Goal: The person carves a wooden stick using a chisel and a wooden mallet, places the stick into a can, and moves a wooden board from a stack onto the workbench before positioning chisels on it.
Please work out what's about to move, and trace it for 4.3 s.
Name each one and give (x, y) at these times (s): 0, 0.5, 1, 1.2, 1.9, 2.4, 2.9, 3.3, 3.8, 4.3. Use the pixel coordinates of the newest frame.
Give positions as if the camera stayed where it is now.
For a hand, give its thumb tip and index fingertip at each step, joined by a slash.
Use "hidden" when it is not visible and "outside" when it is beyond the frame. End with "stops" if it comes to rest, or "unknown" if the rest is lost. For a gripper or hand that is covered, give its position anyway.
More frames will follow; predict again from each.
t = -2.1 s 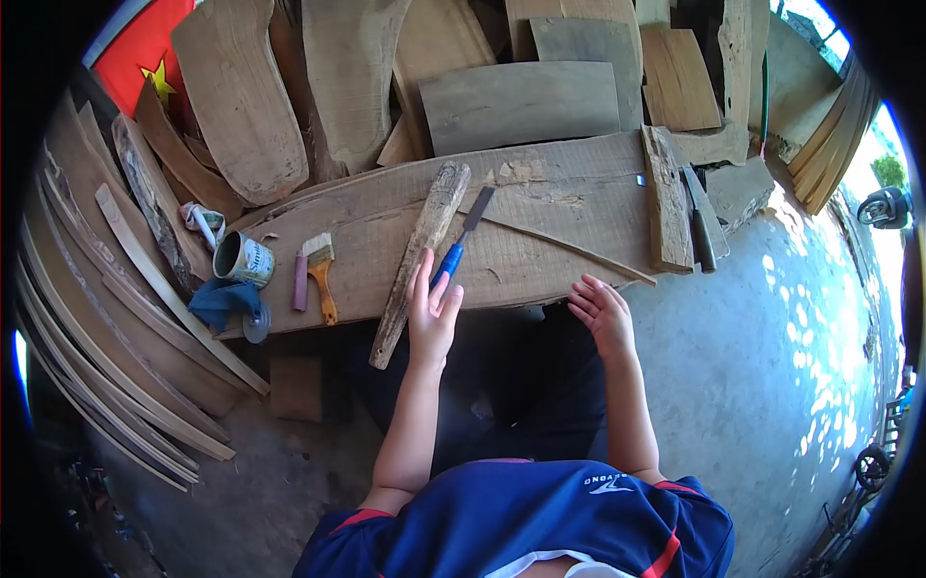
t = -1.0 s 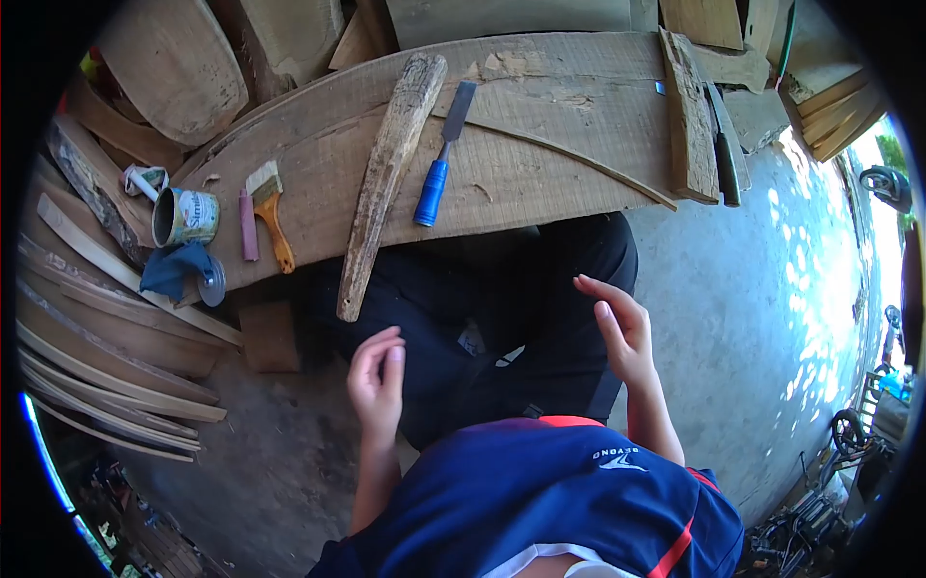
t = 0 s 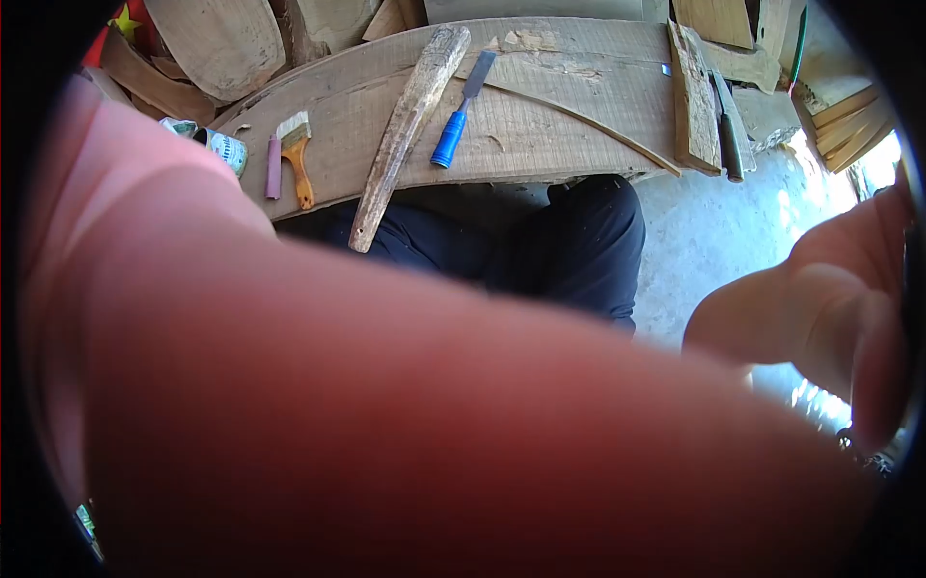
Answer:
thin wooden stick: (576, 114) (576, 114) (576, 114) (576, 114) (576, 114) (576, 114) (569, 140) (543, 171) (519, 129) (523, 155)
rough wooden club mallet: (405, 130) (405, 130) (405, 130) (405, 130) (405, 130) (417, 107) (404, 113) (391, 139) (373, 147) (332, 141)
left hand: (256, 295)/(93, 158) (260, 238)/(112, 173) (261, 130)/(147, 104) (266, 83)/(178, 57) (331, 246)/(333, 235) (390, 179)/(370, 156) (416, 191)/(377, 158) (424, 192)/(384, 175) (407, 190)/(374, 178) (407, 160)/(380, 138)

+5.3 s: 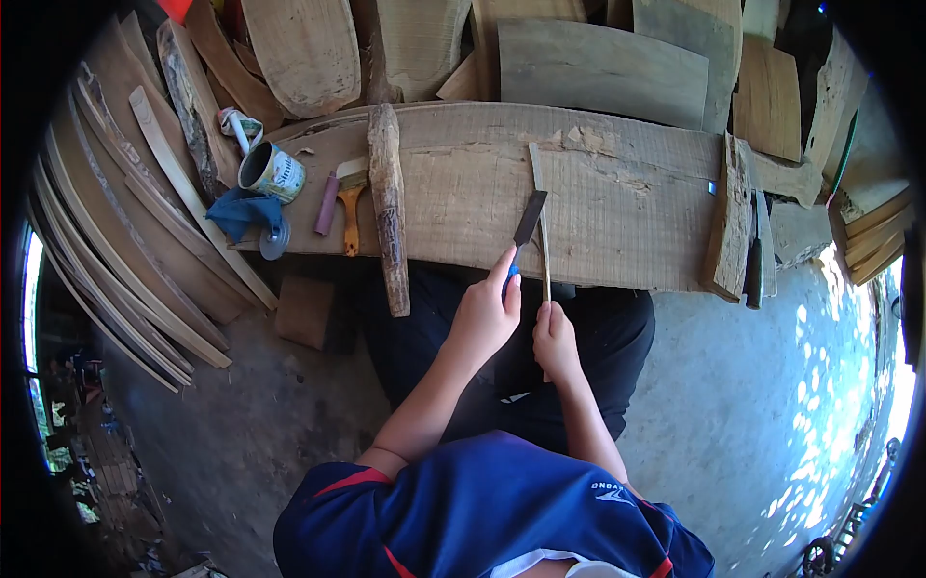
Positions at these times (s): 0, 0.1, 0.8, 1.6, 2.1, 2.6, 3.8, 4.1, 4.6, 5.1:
blue-handled chisel: (515, 250) (516, 246) (521, 302) hidden hidden (459, 343) (548, 305) (545, 303) (542, 292) (532, 250)
thin wooden stick: (546, 257) (545, 258) (546, 252) (571, 266) (572, 270) (558, 281) (559, 360) (557, 354) (554, 335) (552, 316)
left hand: (521, 277)/(514, 247) (518, 273)/(510, 247) (499, 279)/(491, 269) (525, 335)/(524, 327) (537, 327)/(531, 314) (480, 385)/(468, 333) (554, 385)/(556, 344) (550, 383)/(557, 338) (543, 368)/(553, 323) (536, 317)/(544, 277)
right hand: (543, 304)/(540, 319) (541, 304)/(538, 318) (540, 296)/(531, 303) (566, 304)/(555, 308) (577, 294)/(555, 303) (567, 305)/(553, 315) (557, 327)/(544, 338) (559, 322)/(547, 343) (555, 330)/(544, 352) (554, 332)/(547, 353)

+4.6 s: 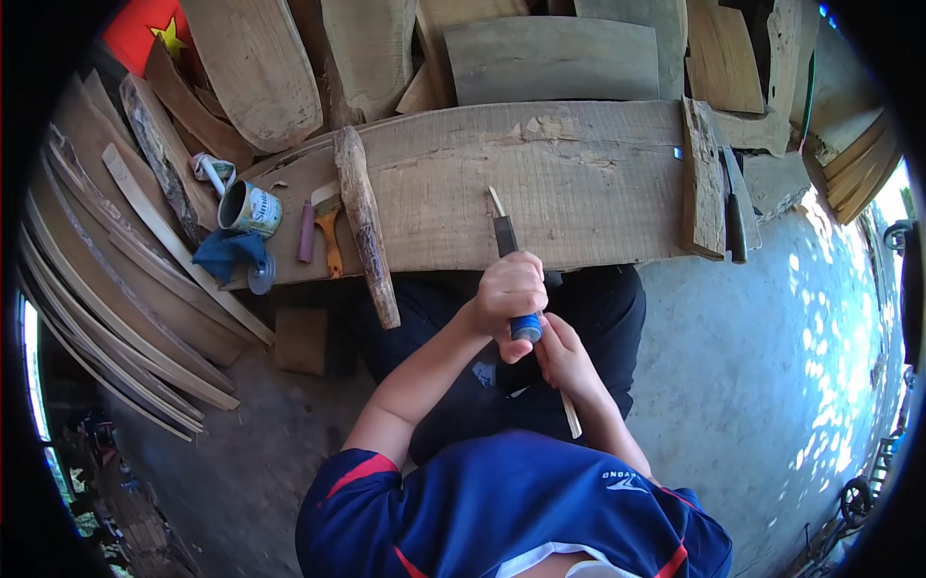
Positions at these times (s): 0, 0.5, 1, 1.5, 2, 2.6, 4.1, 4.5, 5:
blue-handled chisel: (515, 277) (500, 239) (494, 243) (501, 250) (499, 241) (507, 264) (507, 284) (515, 269) (513, 277)
thin wooden stick: (541, 321) (536, 303) (535, 303) (535, 303) (537, 302) hidden (538, 307) (543, 298) (542, 293)
left hand: (531, 352)/(536, 308) (516, 303)/(519, 265) (487, 292)/(508, 266) (502, 300)/(519, 274) (502, 282)/(517, 262) (512, 313)/(525, 290) (509, 361)/(528, 317) (513, 340)/(535, 298) (508, 349)/(536, 308)

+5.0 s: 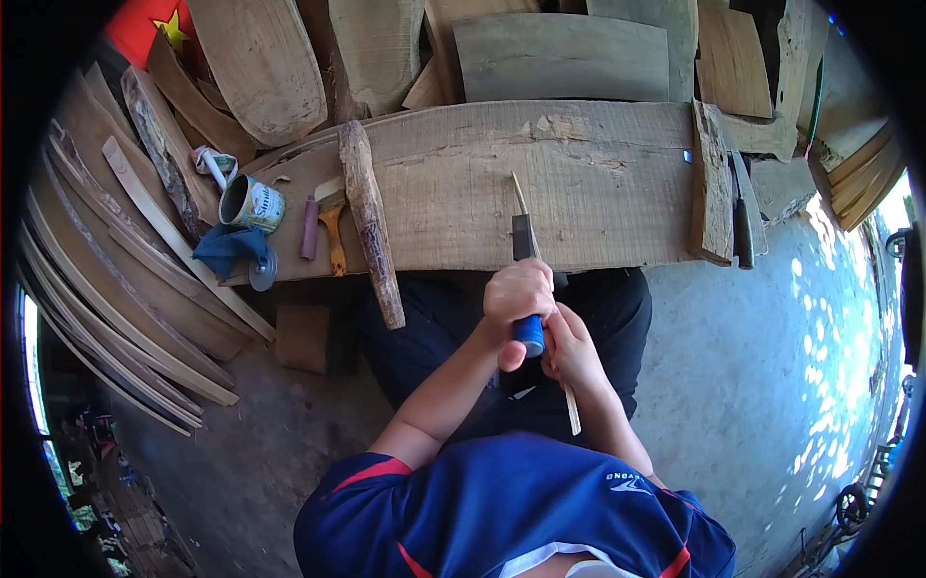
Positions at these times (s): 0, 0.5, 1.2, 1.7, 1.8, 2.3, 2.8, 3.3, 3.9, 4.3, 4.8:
blue-handled chisel: (525, 282) (518, 219) (530, 222) (535, 216) (537, 216) (534, 208) (515, 190) (517, 171) (530, 179) (510, 175) (453, 199)
thin wooden stick: (551, 296) (543, 252) (546, 255) (554, 292) (555, 292) (548, 272) (538, 238) (538, 236) (539, 252) (572, 236) (623, 206)
left hand: (520, 356)/(547, 314) (503, 260)/(531, 240) (531, 280)/(547, 249) (544, 269)/(552, 241) (549, 270)/(555, 240) (545, 247)/(550, 223) (497, 229)/(523, 215) (507, 198)/(526, 191) (539, 217)/(544, 201) (491, 189)/(520, 180) (467, 173)/(465, 185)
right hand: (551, 304)/(542, 324) (544, 252)/(534, 272) (544, 250)/(530, 265) (544, 249)/(533, 258) (541, 259)/(534, 256) (540, 250)/(533, 256) (539, 241)/(530, 260) (540, 240)/(533, 259) (538, 237)/(529, 254) (615, 223)/(573, 221) (612, 205)/(621, 193)

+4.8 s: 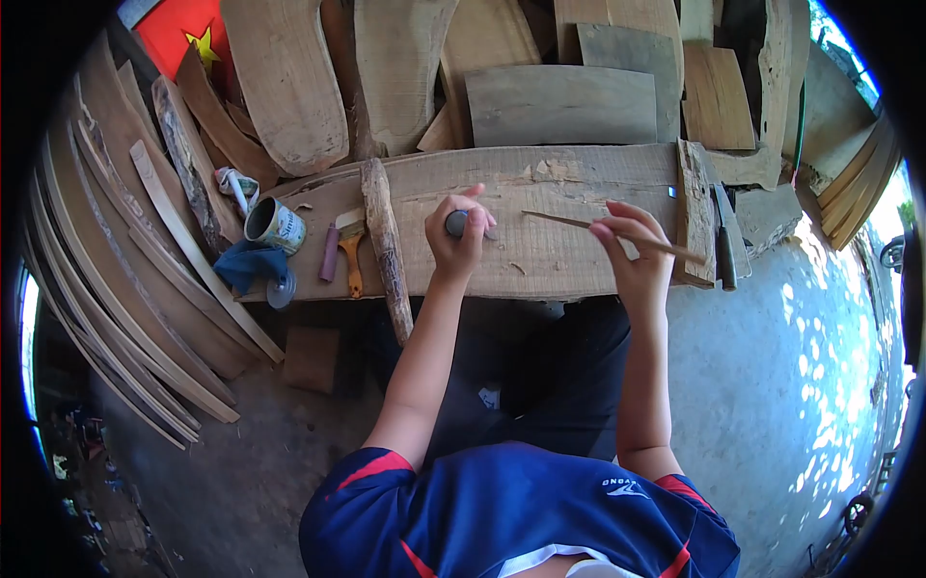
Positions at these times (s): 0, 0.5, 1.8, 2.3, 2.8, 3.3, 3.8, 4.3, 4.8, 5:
blue-handled chisel: (466, 225) (475, 244) (525, 212) (518, 212) (513, 205) (510, 206) (512, 206) (523, 208) (527, 198) (525, 190)
thin wooden stick: (605, 230) (611, 211) (602, 198) (604, 192) (601, 190) (605, 190) (604, 189) (602, 194) (613, 196) (610, 195)
left hand: (478, 204)/(476, 215) (440, 205)/(453, 221) (515, 166)/(520, 186) (495, 161)/(505, 184) (485, 152)/(500, 177) (487, 155)/(499, 182) (492, 160)/(506, 186) (511, 155)/(518, 180) (511, 139)/(519, 167) (505, 126)/(514, 157)
right hand: (596, 229)/(603, 219) (603, 188)/(602, 179) (593, 200)/(589, 204) (595, 188)/(591, 197) (595, 186)/(588, 197) (599, 182)/(593, 192) (593, 187)/(588, 192) (591, 194)/(589, 203) stops

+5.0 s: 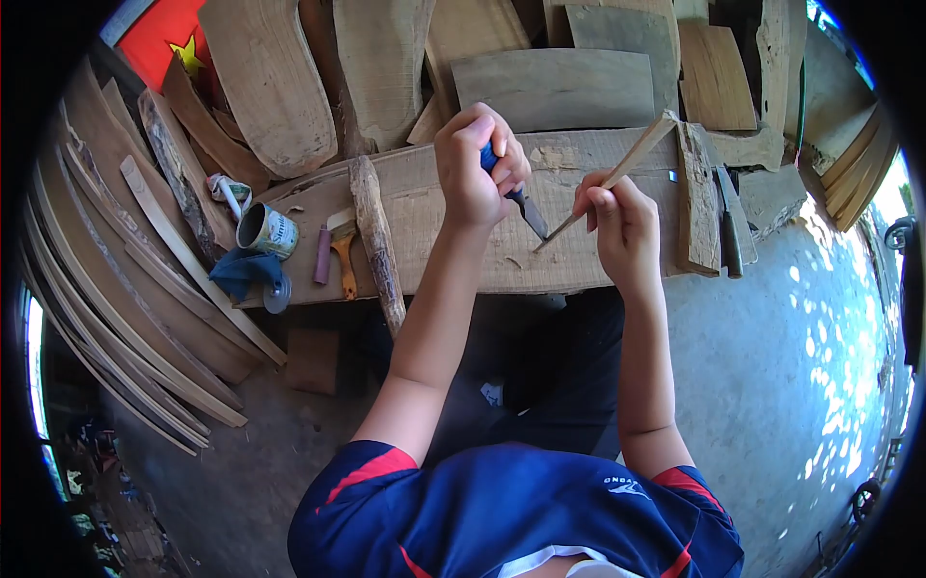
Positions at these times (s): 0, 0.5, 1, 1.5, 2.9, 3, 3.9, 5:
blue-handled chisel: (509, 185) (529, 202) (519, 204) (518, 185) (548, 191) (540, 175) (566, 190) (530, 178)
thin wooden stick: (603, 186) (594, 189) (596, 188) (611, 189) (603, 191) (609, 193) (593, 198) (621, 199)
left hand: (484, 118)/(496, 150) (542, 152)/(550, 174) (508, 145)/(514, 172) (489, 110)/(502, 142) (571, 107)/(573, 145) (523, 81)/(535, 124) (554, 101)/(560, 139) (495, 82)/(513, 123)
right hand: (587, 184)/(583, 197) (581, 188)/(577, 198) (575, 192)/(575, 204) (602, 185)/(593, 201) (590, 189)/(586, 205) (594, 189)/(589, 203) (570, 204)/(570, 212) (615, 192)/(600, 207)

